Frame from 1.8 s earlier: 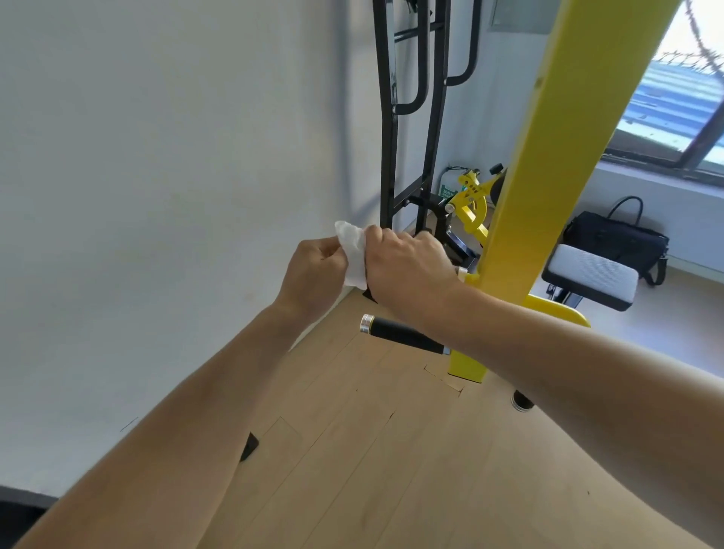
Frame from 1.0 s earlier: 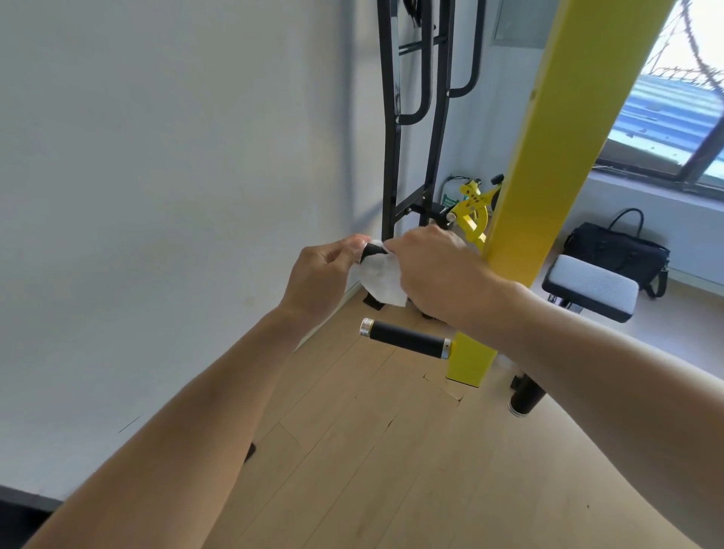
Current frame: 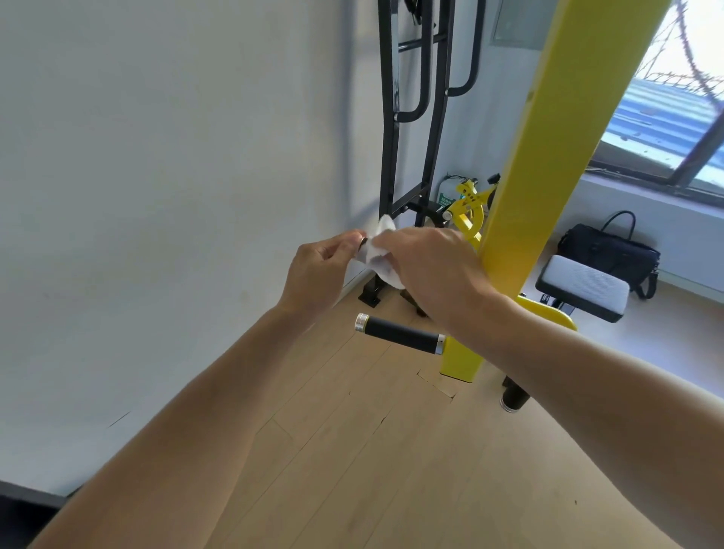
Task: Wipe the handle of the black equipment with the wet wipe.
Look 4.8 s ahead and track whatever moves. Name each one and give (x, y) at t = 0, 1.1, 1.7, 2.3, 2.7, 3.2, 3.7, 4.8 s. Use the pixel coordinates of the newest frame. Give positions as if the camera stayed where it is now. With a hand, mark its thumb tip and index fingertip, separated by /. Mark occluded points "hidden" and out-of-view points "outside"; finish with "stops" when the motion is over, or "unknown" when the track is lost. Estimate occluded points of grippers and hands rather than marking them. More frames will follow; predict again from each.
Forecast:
white wet wipe: (379, 254) (398, 260) (414, 263) (393, 254) (379, 248) (368, 310) (382, 323) (364, 323)
left hand: (353, 232)/(369, 235) (356, 233)/(369, 237) (360, 230)/(371, 232) (357, 228)/(375, 230) (355, 231)/(376, 236) (347, 281)/(353, 285) (359, 315)/(361, 307) (355, 324)/(369, 329)
right hand: (380, 263)/(380, 240) (419, 273)/(415, 254) (426, 279)/(431, 266) (386, 242)/(391, 236) (378, 254)/(382, 235) (397, 319)/(377, 291) (398, 333)/(402, 325) (366, 326)/(371, 328)

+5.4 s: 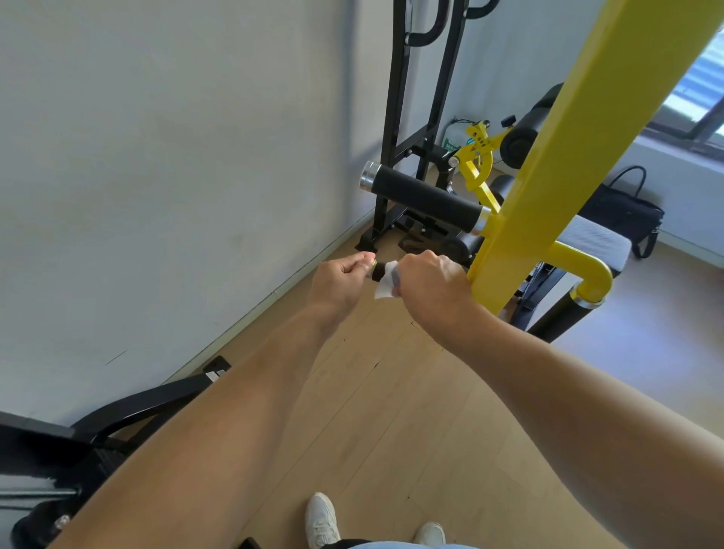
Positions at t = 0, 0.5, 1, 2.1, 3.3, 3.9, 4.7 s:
white wet wipe: (387, 281) (413, 304) (383, 276) (383, 273) (377, 272) (422, 303) (374, 280)
right hand: (398, 282)/(408, 274) (420, 286)/(426, 272) (394, 278)/(399, 265) (385, 278)/(393, 268) (373, 277)/(383, 271) (429, 289)/(437, 281) (374, 277)/(378, 269)

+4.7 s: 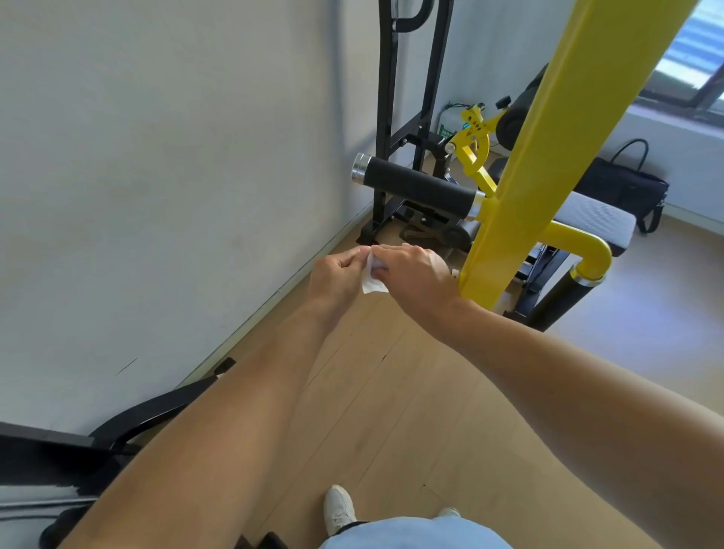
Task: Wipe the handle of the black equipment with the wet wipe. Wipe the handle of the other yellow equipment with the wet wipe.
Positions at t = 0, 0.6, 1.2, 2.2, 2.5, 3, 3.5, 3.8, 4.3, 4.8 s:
white wet wipe: (373, 275) (377, 263) (383, 291) outside outside hidden hidden hidden hidden hidden
left hand: (363, 247)/(368, 247) (370, 247)/(375, 247) (366, 251)/(366, 248) outside outside unknown
right hand: (374, 272)/(377, 263) (385, 265)/(391, 258) (407, 285)/(396, 268) outside outside unknown

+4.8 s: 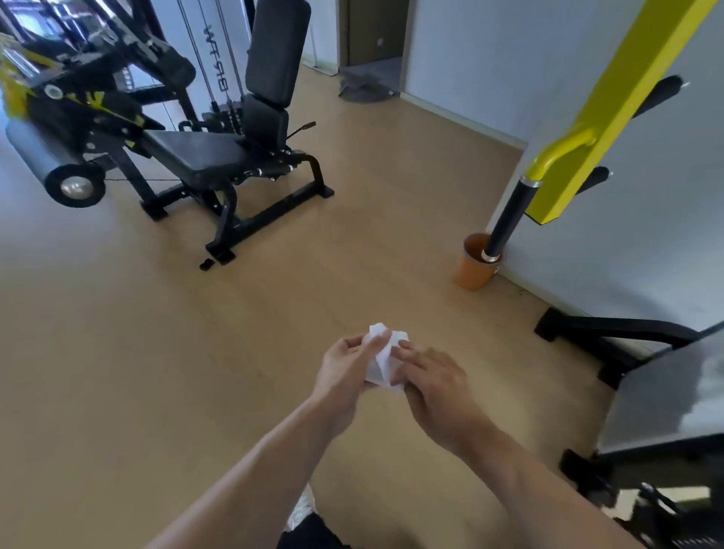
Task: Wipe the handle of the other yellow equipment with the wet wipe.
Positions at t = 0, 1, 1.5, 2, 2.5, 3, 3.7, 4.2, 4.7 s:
white wet wipe: (386, 354) (535, 262) (509, 195) (517, 190) (499, 207) (490, 219) (506, 199) (515, 196) (520, 194)
left hand: (387, 335)/(383, 343) (483, 199)/(483, 198) (545, 147)/(544, 156) (547, 157)/(543, 161) (549, 156)/(543, 163) (541, 156)/(540, 164) (526, 164)/(541, 177) (529, 164)/(548, 176) (534, 169)/(552, 177)
right hand: (411, 378)/(395, 384) (547, 256)/(548, 261) (515, 185)/(541, 185) (509, 184)/(521, 185) (497, 200)/(502, 203) (490, 213)/(493, 222) (506, 187)/(515, 191) (507, 185)/(515, 182) (517, 182)/(521, 187)

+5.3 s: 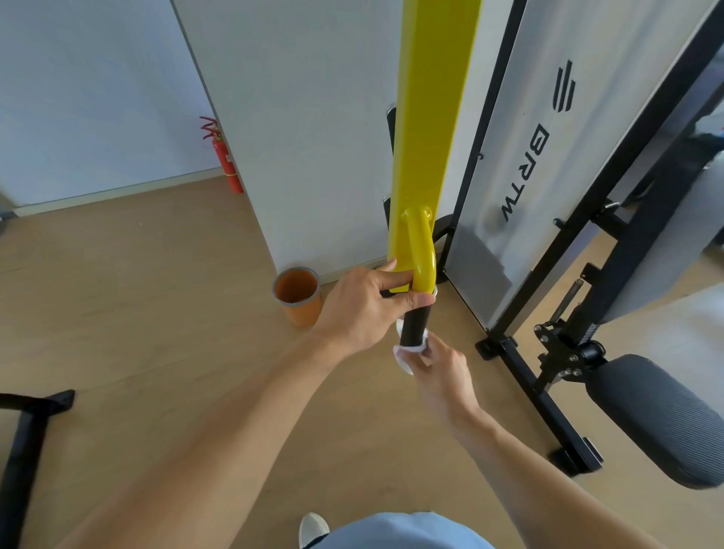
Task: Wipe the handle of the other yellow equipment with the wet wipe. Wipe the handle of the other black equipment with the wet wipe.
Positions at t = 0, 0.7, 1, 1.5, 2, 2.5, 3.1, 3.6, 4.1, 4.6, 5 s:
white wet wipe: (407, 351) (426, 312) (408, 349) (409, 336) (415, 341) (423, 347) (426, 308) (412, 350) (301, 281) (359, 84) (371, 101)
left hand: (432, 296)/(427, 278) (431, 294)/(430, 275) (432, 293)/(435, 277) (432, 292)/(434, 277) (436, 293)/(439, 276) (430, 295)/(435, 278) (435, 293)/(435, 272) (436, 295)/(440, 281) (275, 265)/(283, 249) (335, 180)/(346, 168) (373, 108)/(387, 111)
right hand: (397, 348)/(407, 346) (405, 314)/(413, 308) (394, 347)/(407, 347) (394, 329)/(407, 328) (398, 336)/(410, 335) (417, 341)/(424, 367) (402, 313)/(411, 313) (398, 353)/(416, 358) (297, 264)/(303, 284) (373, 96)/(362, 68) (365, 95)/(375, 100)

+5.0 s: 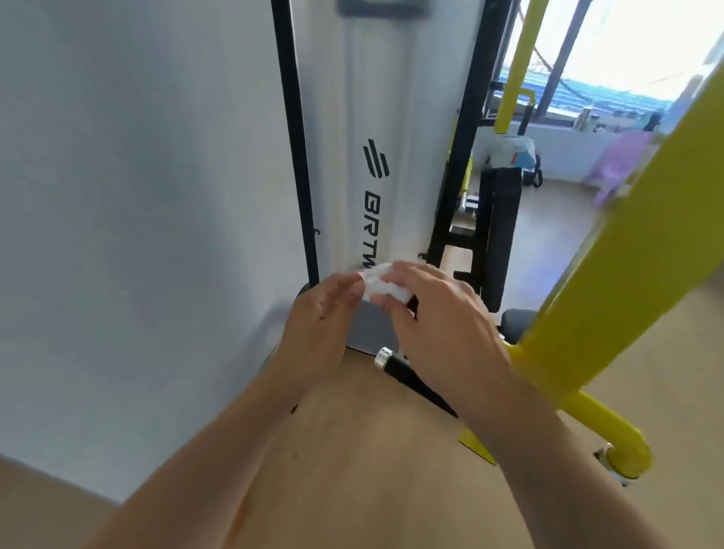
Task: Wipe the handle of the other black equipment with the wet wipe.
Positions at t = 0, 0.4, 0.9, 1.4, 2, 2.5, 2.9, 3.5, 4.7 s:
white wet wipe: (384, 284) (398, 289) (409, 297) (441, 304) (420, 292) (426, 297) (430, 303) (451, 318) (434, 311)
left hand: (359, 283)/(374, 277) (386, 259)/(409, 265) (398, 270)/(404, 256) (401, 267)/(405, 258) (396, 265)/(401, 253) (397, 261)/(397, 253) (396, 262)/(396, 252) (395, 267)/(401, 256) (392, 266)/(396, 259)
right hand: (379, 285)/(376, 278) (383, 287)/(399, 268) (377, 295)/(422, 272) (425, 304)/(440, 290) (416, 319)/(423, 304) (403, 295)/(433, 278) (404, 297)/(429, 278) (436, 315)/(451, 309) (424, 298)/(443, 303)

